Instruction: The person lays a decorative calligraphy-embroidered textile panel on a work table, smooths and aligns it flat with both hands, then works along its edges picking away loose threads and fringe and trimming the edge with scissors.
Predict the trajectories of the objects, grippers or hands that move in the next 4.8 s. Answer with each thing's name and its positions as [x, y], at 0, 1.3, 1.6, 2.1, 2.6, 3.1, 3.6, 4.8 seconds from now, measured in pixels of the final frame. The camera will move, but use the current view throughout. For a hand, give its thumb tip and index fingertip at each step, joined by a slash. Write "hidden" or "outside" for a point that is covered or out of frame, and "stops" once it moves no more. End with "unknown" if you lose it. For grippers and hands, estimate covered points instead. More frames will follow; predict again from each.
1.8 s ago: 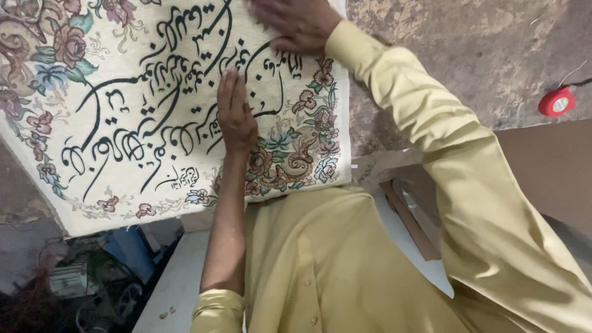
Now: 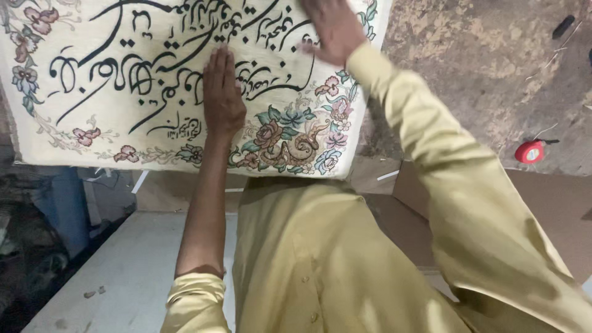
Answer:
cream calligraphy textile panel with floral border: [192, 37] [192, 35] [187, 36] [190, 11] [195, 31] [197, 28] [198, 34] [201, 31]
left hand: [235, 79]/[228, 52] [228, 70]/[227, 39] [227, 54]/[227, 23] [205, 73]/[202, 50] [202, 66]/[203, 38] [198, 70]/[199, 40] [191, 74]/[191, 48] [147, 65]/[130, 38]
right hand: [298, 79]/[298, 24] [268, 109]/[266, 56] [266, 202]/[247, 167] [257, 9]/outside [239, 167]/[235, 121] [251, 100]/[242, 56] [227, 33]/outside unknown

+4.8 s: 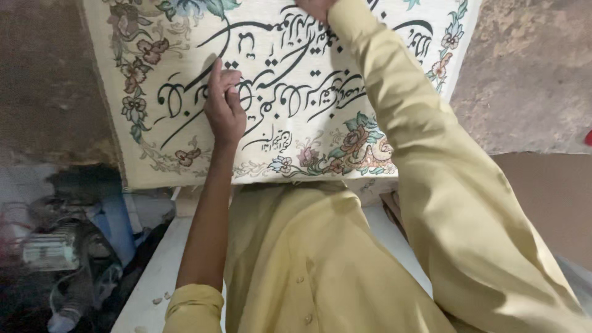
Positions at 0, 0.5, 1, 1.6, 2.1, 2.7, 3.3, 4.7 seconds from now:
left hand: [231, 85]/[218, 61] [234, 63]/[212, 33] [238, 73]/[223, 46] [232, 81]/[222, 54] [232, 84]/[216, 51] [200, 77]/[186, 57] [179, 96]/[148, 68] [166, 89]/[144, 53]

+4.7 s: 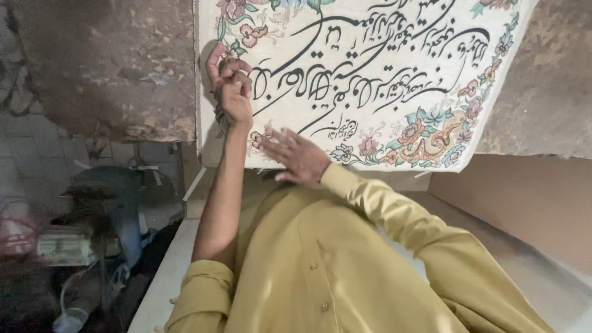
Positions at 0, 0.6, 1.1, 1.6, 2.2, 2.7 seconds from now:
left hand: [235, 79]/[219, 44] [227, 80]/[221, 57] [223, 70]/[216, 48] [263, 73]/[258, 49] [302, 16]/outside unknown

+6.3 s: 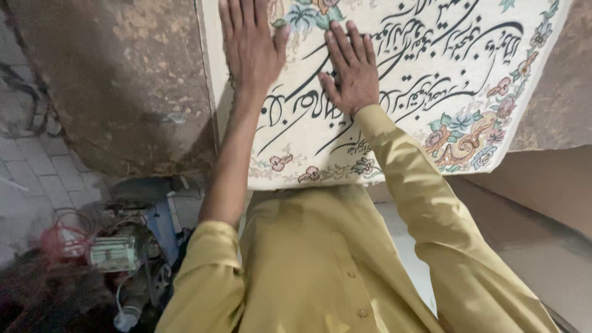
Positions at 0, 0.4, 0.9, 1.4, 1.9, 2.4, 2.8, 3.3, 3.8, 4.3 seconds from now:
cream calligraphy textile panel with floral border: [370, 54] [366, 62] [369, 64] [352, 75] [366, 75] [360, 80] [346, 75] [360, 66] stops
left hand: [289, 15]/outside [266, 201]/[254, 178] [248, 138]/[236, 103] [266, 132]/[253, 105] [197, 134]/[183, 98] [243, 132]/[220, 90] [249, 131]/[231, 104] [239, 123]/[216, 94] [242, 114]/[206, 86] [240, 114]/[203, 90]
right hand: [322, 72]/[329, 32] [322, 63]/[331, 29] [241, 142]/[242, 110] [339, 137]/[371, 105] [255, 150]/[264, 114] [241, 149]/[240, 118] [345, 134]/[373, 99] [455, 108]/[494, 98] [266, 99]/[273, 60] [483, 73]/[523, 62]

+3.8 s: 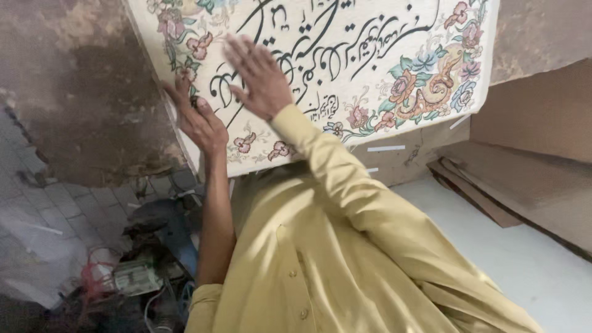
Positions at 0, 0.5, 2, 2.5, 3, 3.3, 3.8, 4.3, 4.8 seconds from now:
cream calligraphy textile panel with floral border: [310, 32] [312, 29] [316, 32] [310, 39] [316, 29] [310, 32] [303, 44] [313, 34] [320, 34]
left hand: [199, 101]/[161, 82] [198, 102]/[159, 86] [151, 24]/[107, 0] [170, 33]/[130, 17] [165, 28]/[121, 11] [183, 27]/[139, 7] [176, 35]/[137, 14] [188, 12]/outside outside
right hand: [228, 86]/[225, 46] [446, 11]/outside [193, 23]/outside unknown

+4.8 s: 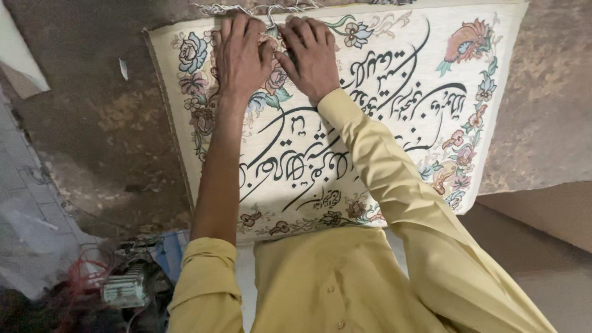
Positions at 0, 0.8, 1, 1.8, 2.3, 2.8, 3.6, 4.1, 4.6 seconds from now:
cream calligraphy textile panel with floral border: [335, 128] [340, 121] [340, 120] [328, 130] [319, 129] [323, 132] [338, 124] [333, 125] [329, 123]
left hand: [267, 43]/[260, 27] [200, 56]/[179, 45] [201, 56]/[178, 46] [188, 73]/[166, 65] [181, 75]/[160, 64] [184, 73]/[160, 62] [180, 64]/[175, 51] [178, 68]/[175, 56] [190, 67]/[179, 52]
right hand: [278, 55]/[283, 26] [280, 62]/[286, 33] [278, 64]/[286, 34] [367, 60]/[396, 30] [448, 48]/[487, 22] [459, 46]/[498, 21] [474, 49]/[496, 26] [475, 56]/[498, 32] [421, 59]/[442, 26]

